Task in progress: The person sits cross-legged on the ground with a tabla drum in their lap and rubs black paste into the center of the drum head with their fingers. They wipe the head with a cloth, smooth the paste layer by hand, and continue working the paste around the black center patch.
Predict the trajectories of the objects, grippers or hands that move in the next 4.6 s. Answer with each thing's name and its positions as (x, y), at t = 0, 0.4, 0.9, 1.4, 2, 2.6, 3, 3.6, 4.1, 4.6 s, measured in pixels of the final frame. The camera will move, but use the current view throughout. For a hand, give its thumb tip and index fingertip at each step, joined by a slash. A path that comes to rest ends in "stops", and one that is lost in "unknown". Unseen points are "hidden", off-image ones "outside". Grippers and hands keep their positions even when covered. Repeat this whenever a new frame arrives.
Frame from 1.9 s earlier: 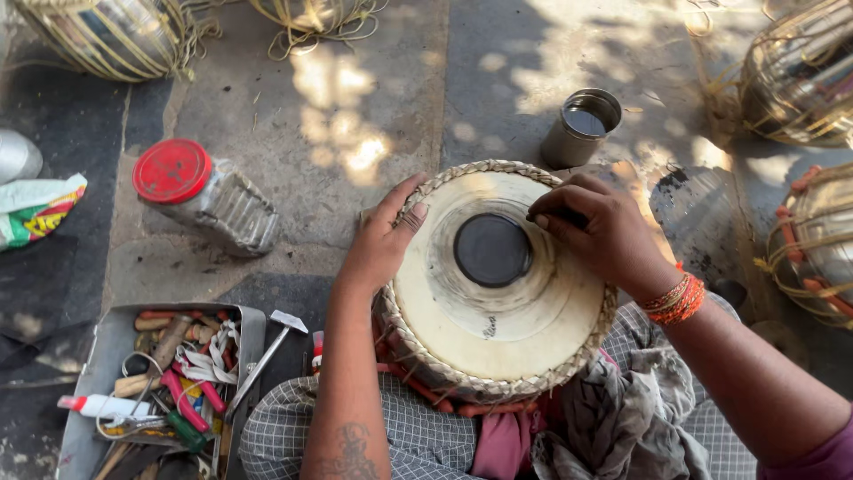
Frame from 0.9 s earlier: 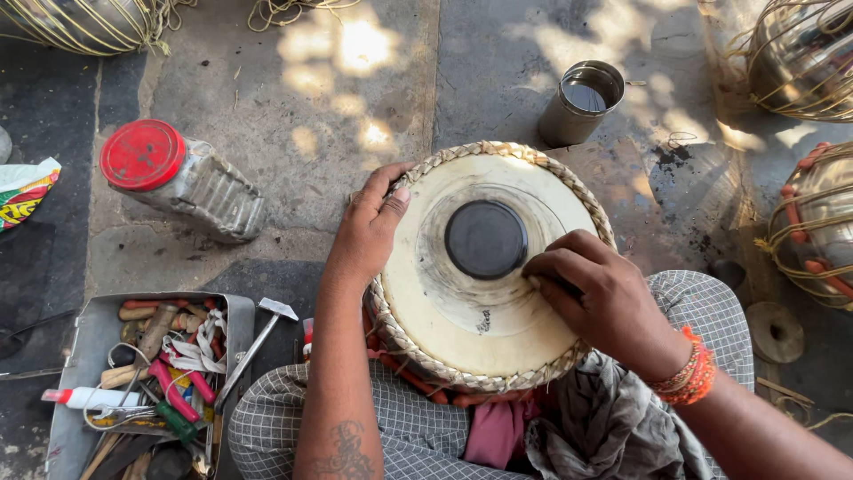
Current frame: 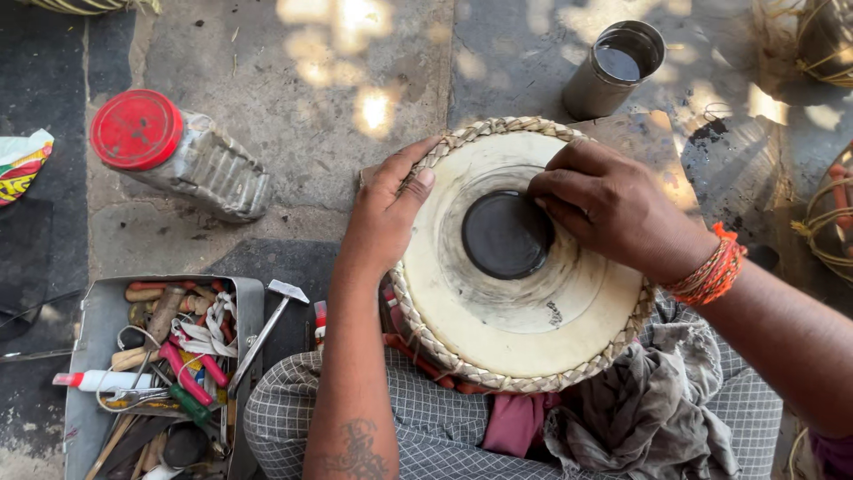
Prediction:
small dark scraper blade: hidden hidden hidden hidden (545, 207) hidden hidden hidden hidden (571, 203)
left hand: (433, 173)/(433, 138) (424, 174)/(418, 154) (442, 174)/(434, 135) (434, 172)/(432, 141) (433, 168)/(411, 128) (431, 181)/(433, 143) (431, 183)/(424, 146) (437, 183)/(431, 140) (441, 184)/(429, 145) (436, 170)/(401, 135)
right hand: (543, 206)/(533, 186) (563, 271)/(557, 255) (525, 199)/(517, 183) (540, 224)/(529, 203) (555, 215)/(553, 197) (535, 234)/(524, 213) (558, 298)/(560, 281) (518, 212)/(508, 199) (559, 246)/(553, 231) (576, 224)/(578, 205)

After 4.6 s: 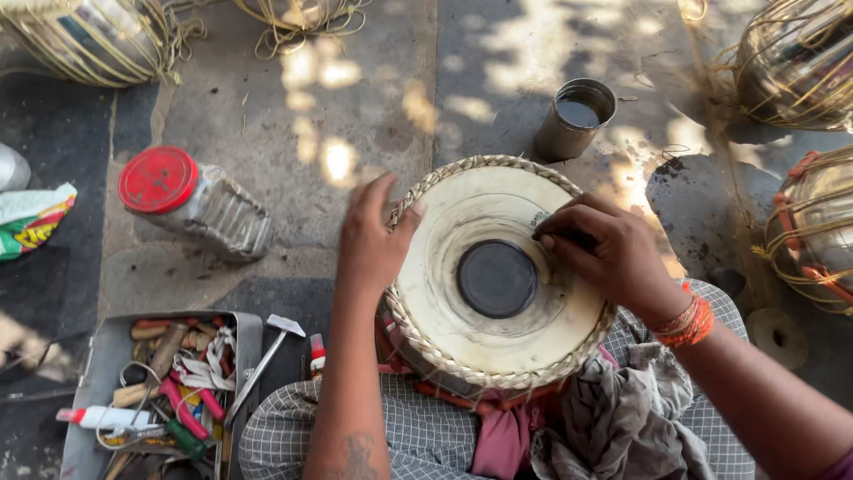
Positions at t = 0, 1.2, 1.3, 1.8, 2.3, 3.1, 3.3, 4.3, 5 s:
small dark scraper blade: (541, 225) (540, 234) (536, 232) (539, 234) (542, 236) hidden hidden hidden (555, 247)
left hand: (422, 201)/(393, 172) (412, 207)/(389, 190) (421, 207)/(412, 177) (415, 210)/(416, 183) (394, 210)/(380, 210) (413, 205)/(418, 181) (412, 204)/(415, 179) (415, 203)/(415, 184) (398, 201)/(388, 188)
right hand: (547, 244)/(548, 227) (547, 243)/(546, 228) (546, 241)/(543, 225) (546, 268)/(534, 247) (551, 248)/(549, 233) (532, 251)/(515, 235) (554, 263)/(540, 244) (543, 238)/(531, 223) (564, 246)/(564, 236)

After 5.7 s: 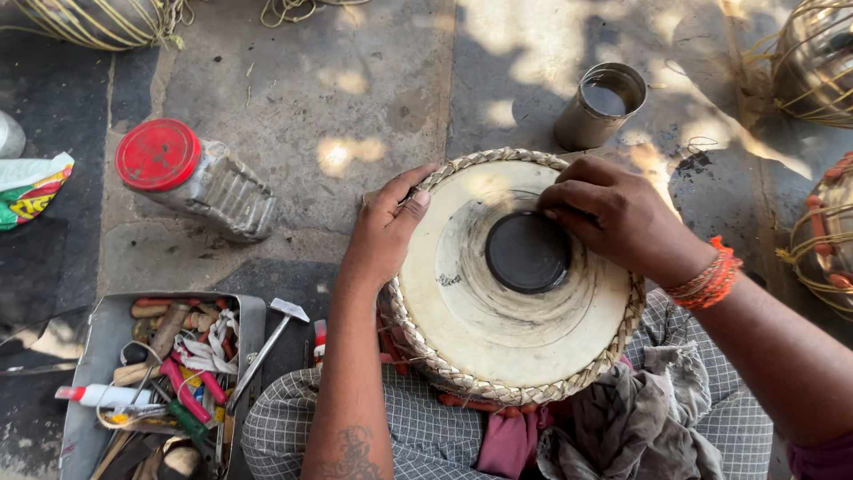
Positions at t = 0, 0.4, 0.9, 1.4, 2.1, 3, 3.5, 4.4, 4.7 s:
small dark scraper blade: hidden hidden (549, 203) (557, 225) (567, 256) (569, 238) (569, 229) hidden hidden
left hand: (430, 194)/(434, 166) (423, 192)/(425, 170) (440, 192)/(435, 163) (431, 196)/(437, 171) (415, 191)/(412, 178) (435, 195)/(435, 171) (415, 194)/(408, 184) (441, 199)/(445, 168) (440, 194)/(446, 162)
right hand: (552, 217)/(543, 202) (574, 253)/(570, 239) (561, 212)/(556, 196) (554, 228)/(542, 211) (576, 262)/(573, 247) (559, 230)/(548, 211) (581, 237)/(580, 220) (555, 244)/(546, 225) (569, 244)/(562, 228)

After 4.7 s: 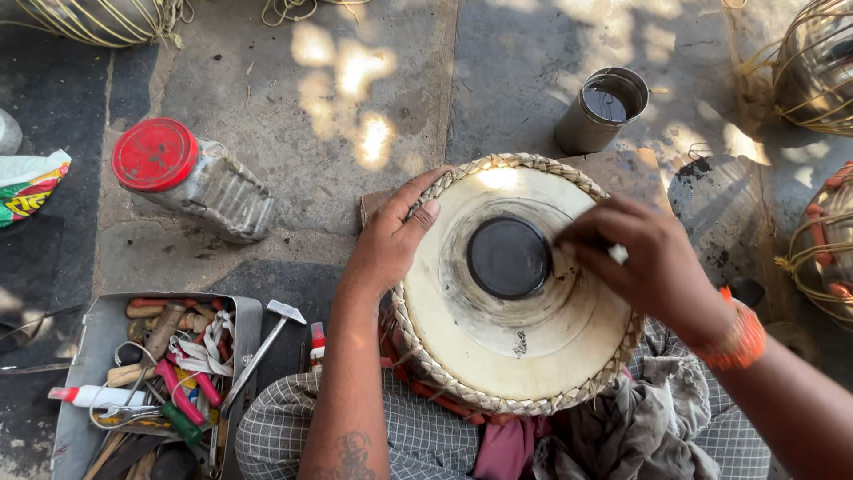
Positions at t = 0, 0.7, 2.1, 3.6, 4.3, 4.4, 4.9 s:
small dark scraper blade: hidden hidden hidden (498, 225) (545, 289) (548, 259) hidden
left hand: (439, 199)/(445, 167) (441, 208)/(442, 175) (444, 204)/(449, 168) (444, 202)/(443, 166) (430, 197)/(425, 173) (420, 197)/(410, 185) (442, 205)/(443, 171)
right hand: (568, 251)/(561, 235) (550, 244)/(541, 227) (565, 272)/(556, 252) (507, 232)/(498, 216) (555, 296)/(554, 278) (559, 269)/(558, 249) (510, 248)/(496, 233)

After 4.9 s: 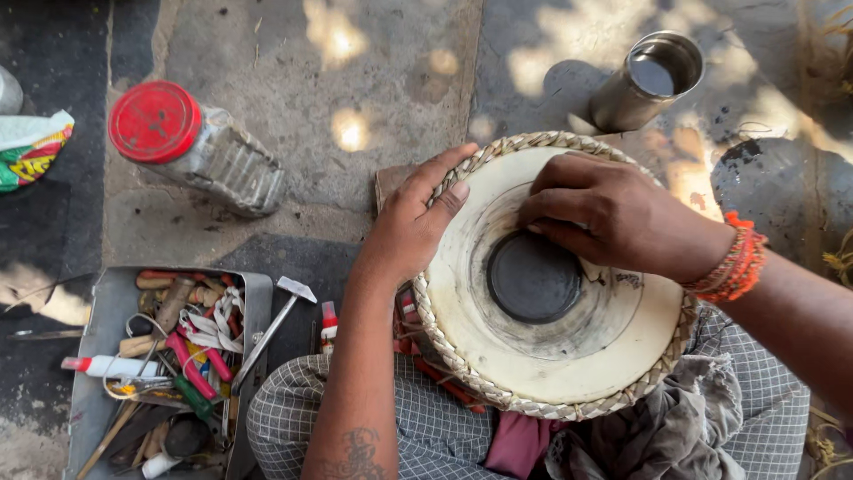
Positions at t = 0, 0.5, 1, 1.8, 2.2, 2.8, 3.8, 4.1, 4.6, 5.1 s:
tabla drum with cream head and black center: (549, 276) (545, 272) (547, 271) (537, 261) (539, 262) (545, 273) (535, 271) (526, 268) (553, 280) (553, 280)
small dark scraper blade: hidden hidden hidden (594, 223) (594, 204) (556, 203) (588, 270) (598, 292) (678, 219) (703, 244)
grey cloth rag: (658, 427) (658, 427) (658, 427) (658, 427) (658, 427) (658, 427) (658, 427) (658, 427) (658, 427) (683, 467)
left hand: (469, 186)/(470, 146) (463, 182)/(462, 152) (466, 177)/(465, 145) (464, 168)/(454, 127) (461, 168)/(443, 149) (468, 178)/(466, 138) (455, 178)/(452, 149) (450, 171)/(448, 143) (457, 307)/(460, 281) (636, 465)/(620, 448)
right hand: (541, 236)/(528, 220) (595, 295)/(591, 276) (553, 231)/(542, 214) (603, 231)/(603, 215) (603, 213)/(604, 194) (564, 210)/(556, 197) (586, 265)/(577, 244) (605, 301)/(600, 282) (650, 202)/(666, 193) (739, 311)/(721, 284)

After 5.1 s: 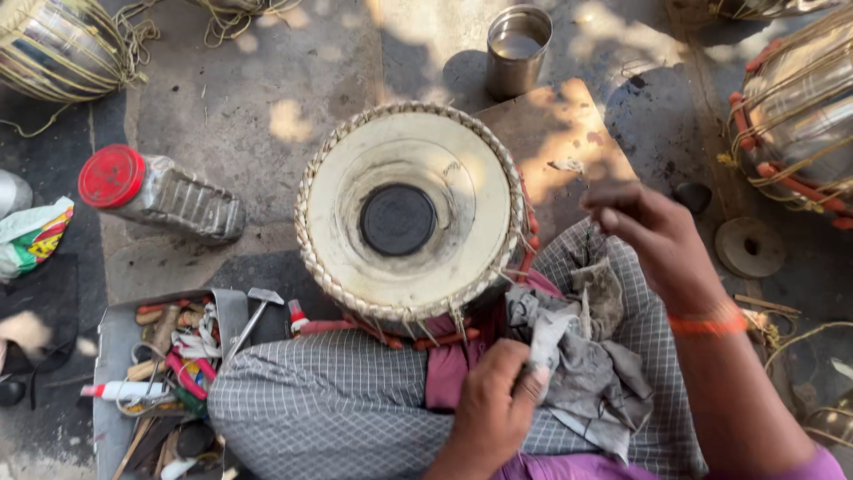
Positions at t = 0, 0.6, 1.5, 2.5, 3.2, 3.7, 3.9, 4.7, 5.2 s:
tabla drum with cream head and black center: (413, 223) (413, 223) (413, 223) (413, 223) (432, 229) (429, 227) (433, 225) (405, 218) (395, 223)
grey cloth rag: (580, 360) (563, 382) (494, 426) (599, 364) (516, 295) (527, 313) (521, 328) (544, 300) (537, 339)
left hand: (544, 370)/(533, 361) (455, 387)/(444, 376) (411, 443)/(453, 352) (535, 364)/(545, 327) (346, 176)/(347, 141) (342, 175)/(342, 144) (344, 177)/(342, 145) (343, 248)/(301, 218) (489, 361)/(495, 364)
right hand: (598, 215)/(587, 199) (609, 292)/(591, 297) (545, 368)/(505, 320) (750, 280)/(709, 302) (451, 197)/(411, 170) (495, 233)/(459, 205) (497, 242)/(462, 216) (594, 297)/(579, 290) (608, 309)/(583, 325)

